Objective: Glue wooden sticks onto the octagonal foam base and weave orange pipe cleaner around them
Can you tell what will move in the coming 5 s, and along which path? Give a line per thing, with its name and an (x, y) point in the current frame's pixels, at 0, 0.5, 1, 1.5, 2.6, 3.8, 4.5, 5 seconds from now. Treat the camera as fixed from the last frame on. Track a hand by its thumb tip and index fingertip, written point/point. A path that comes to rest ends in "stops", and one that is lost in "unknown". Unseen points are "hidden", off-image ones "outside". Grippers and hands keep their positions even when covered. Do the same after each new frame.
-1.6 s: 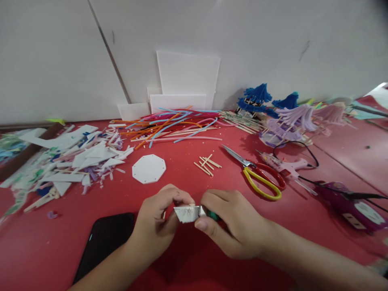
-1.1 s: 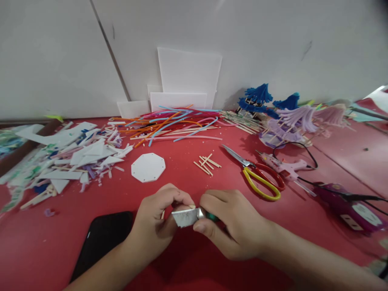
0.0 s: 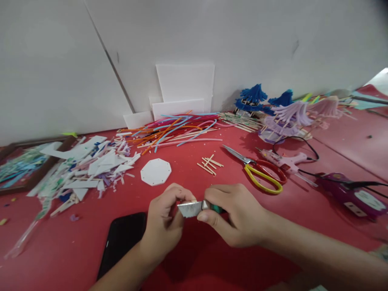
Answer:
green and black utility knife: (215, 208) (230, 177) (213, 174) (220, 187) (226, 185) (224, 200) (219, 190) (213, 204)
short wooden stick: (193, 200) (180, 195) (181, 194) hidden hidden hidden hidden hidden
short wooden stick: (204, 169) (204, 169) (200, 173) (195, 177) (195, 194) (202, 201) (196, 193) (197, 196)
left hand: (185, 204)/(192, 208) (180, 193)/(182, 201) (181, 182)/(180, 181) (193, 187)/(189, 186) (193, 198)/(196, 199) (184, 191)/(187, 187) (194, 194)/(197, 197) (190, 202)/(199, 203)
right hand: (199, 213)/(215, 215) (217, 177)/(232, 191) (210, 175)/(209, 173) (213, 186)/(206, 182) (216, 184)/(212, 180) (213, 198)/(209, 198) (209, 201)/(210, 191) (202, 209)/(209, 209)

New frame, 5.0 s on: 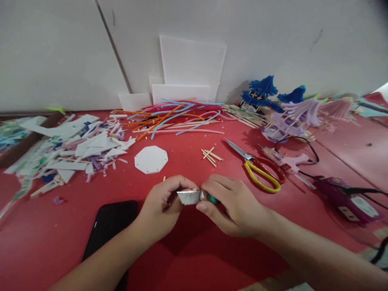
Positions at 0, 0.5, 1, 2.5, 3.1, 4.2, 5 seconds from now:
green and black utility knife: (211, 198) (211, 201) (215, 203) (214, 212) (210, 202) (220, 195) (213, 203)
short wooden stick: (194, 189) (194, 193) (193, 197) (176, 171) (194, 192) (187, 189) (195, 194)
left hand: (186, 195)/(195, 196) (188, 195)/(197, 199) (189, 194)/(194, 205) (180, 174)/(181, 171) (189, 198)/(195, 195) (190, 188)/(193, 193) (187, 196)/(196, 197)
right hand: (199, 203)/(205, 203) (199, 206)/(207, 208) (200, 210)/(217, 211) (195, 213)/(194, 197) (198, 206)/(206, 208) (207, 198)/(220, 207) (198, 206)/(213, 211)

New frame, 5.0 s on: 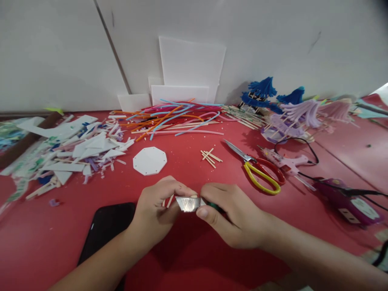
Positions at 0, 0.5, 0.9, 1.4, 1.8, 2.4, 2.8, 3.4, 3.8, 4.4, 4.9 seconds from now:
green and black utility knife: (212, 205) (210, 204) (227, 168) (213, 168) (212, 193) (213, 206) (210, 207) (212, 207) (211, 208) (212, 207) (224, 208)
short wooden stick: (194, 196) (192, 191) (190, 188) hidden hidden hidden hidden hidden hidden hidden hidden
short wooden stick: (210, 162) (210, 162) (210, 162) (196, 170) (184, 177) (189, 192) (195, 195) (196, 198) (196, 200) (193, 194) (193, 199)
left hand: (186, 198)/(195, 200) (185, 200)/(191, 206) (187, 190)/(194, 185) (191, 199)/(196, 199) (192, 187)/(191, 182) (187, 197)/(199, 199) (184, 202)/(196, 201) (186, 202)/(196, 200) (185, 202)/(194, 203) (188, 202)/(191, 210) (196, 195)/(194, 185)
right hand: (197, 209)/(212, 214) (197, 204)/(213, 207) (211, 174)/(219, 172) (214, 169)/(215, 170) (205, 194)/(201, 190) (200, 214)/(208, 212) (196, 215)/(206, 214) (197, 215)/(211, 216) (196, 218)/(213, 219) (201, 203)/(215, 207) (205, 204)/(194, 201)

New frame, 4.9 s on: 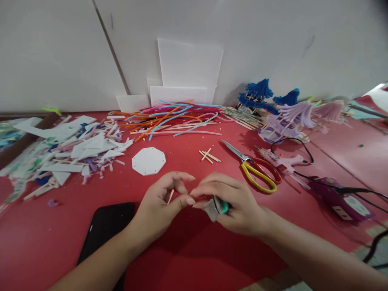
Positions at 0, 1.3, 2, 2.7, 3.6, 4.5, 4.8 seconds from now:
green and black utility knife: (221, 206) (224, 180) (210, 196) (209, 197) (237, 179) (221, 188) (221, 201)
short wooden stick: (191, 198) (195, 197) hidden hidden (196, 199) (188, 187) (198, 194)
left hand: (194, 194)/(192, 184) (185, 193)/(190, 199) (180, 200)/(191, 187) (182, 198)/(194, 192) (195, 200)/(196, 203) (192, 193)/(188, 189) (187, 195)/(191, 197)
right hand: (203, 203)/(192, 200) (212, 177)/(206, 174) (205, 194)/(195, 194) (200, 196)/(195, 195) (214, 181)/(216, 169) (207, 187)/(203, 182) (214, 201)/(203, 199)

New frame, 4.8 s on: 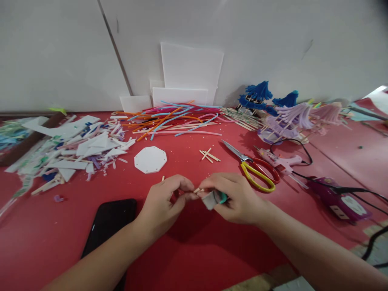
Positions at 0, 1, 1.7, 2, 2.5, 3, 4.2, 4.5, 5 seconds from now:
green and black utility knife: (220, 197) (215, 186) (209, 195) (210, 197) (224, 165) (211, 164) (216, 190) (222, 174) (208, 194)
short wooden stick: (198, 191) (192, 183) (196, 190) (197, 194) (190, 181) hidden hidden hidden hidden
short wooden stick: (190, 188) (187, 206) stops
short wooden stick: (206, 154) (206, 154) (206, 154) (206, 154) hidden hidden (194, 188) (184, 176) hidden
left hand: (188, 192)/(191, 193) (190, 188)/(195, 191) (184, 195)/(196, 201) (189, 194)/(197, 204) (187, 187)/(191, 186) (181, 191)/(185, 179) (197, 196)/(193, 185) (186, 179)/(191, 176) (189, 188)/(191, 201)
right hand: (213, 197)/(203, 195) (204, 195)/(204, 187) (200, 200)/(206, 202) (204, 202)/(209, 207) (215, 163)/(220, 169) (213, 164)/(205, 157) (191, 193)/(193, 190) (205, 185)/(206, 177) (193, 201)/(203, 198)

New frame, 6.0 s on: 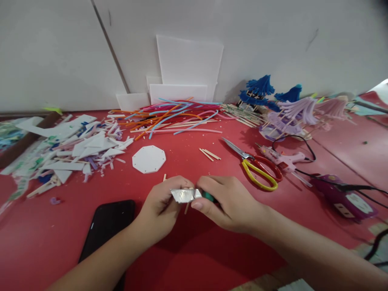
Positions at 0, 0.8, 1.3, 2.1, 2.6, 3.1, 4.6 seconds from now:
green and black utility knife: (207, 196) (223, 162) (215, 155) (218, 165) stops
short wooden stick: hidden (181, 182) (181, 193) (181, 193) (181, 193) (181, 193) hidden
short wooden stick: (206, 154) (206, 154) (205, 154) (193, 183) (193, 183) (193, 183) hidden
left hand: (190, 190)/(191, 203) (186, 178)/(182, 171) (185, 185)/(179, 170) (206, 207)/(194, 174) (155, 162)/(134, 145) (161, 170)/(147, 154) (180, 164)/(178, 160)
right hand: (192, 204)/(203, 202) (213, 164)/(217, 162) (212, 158)/(214, 158) (240, 153)/(229, 141) (299, 155)/(287, 150) unknown

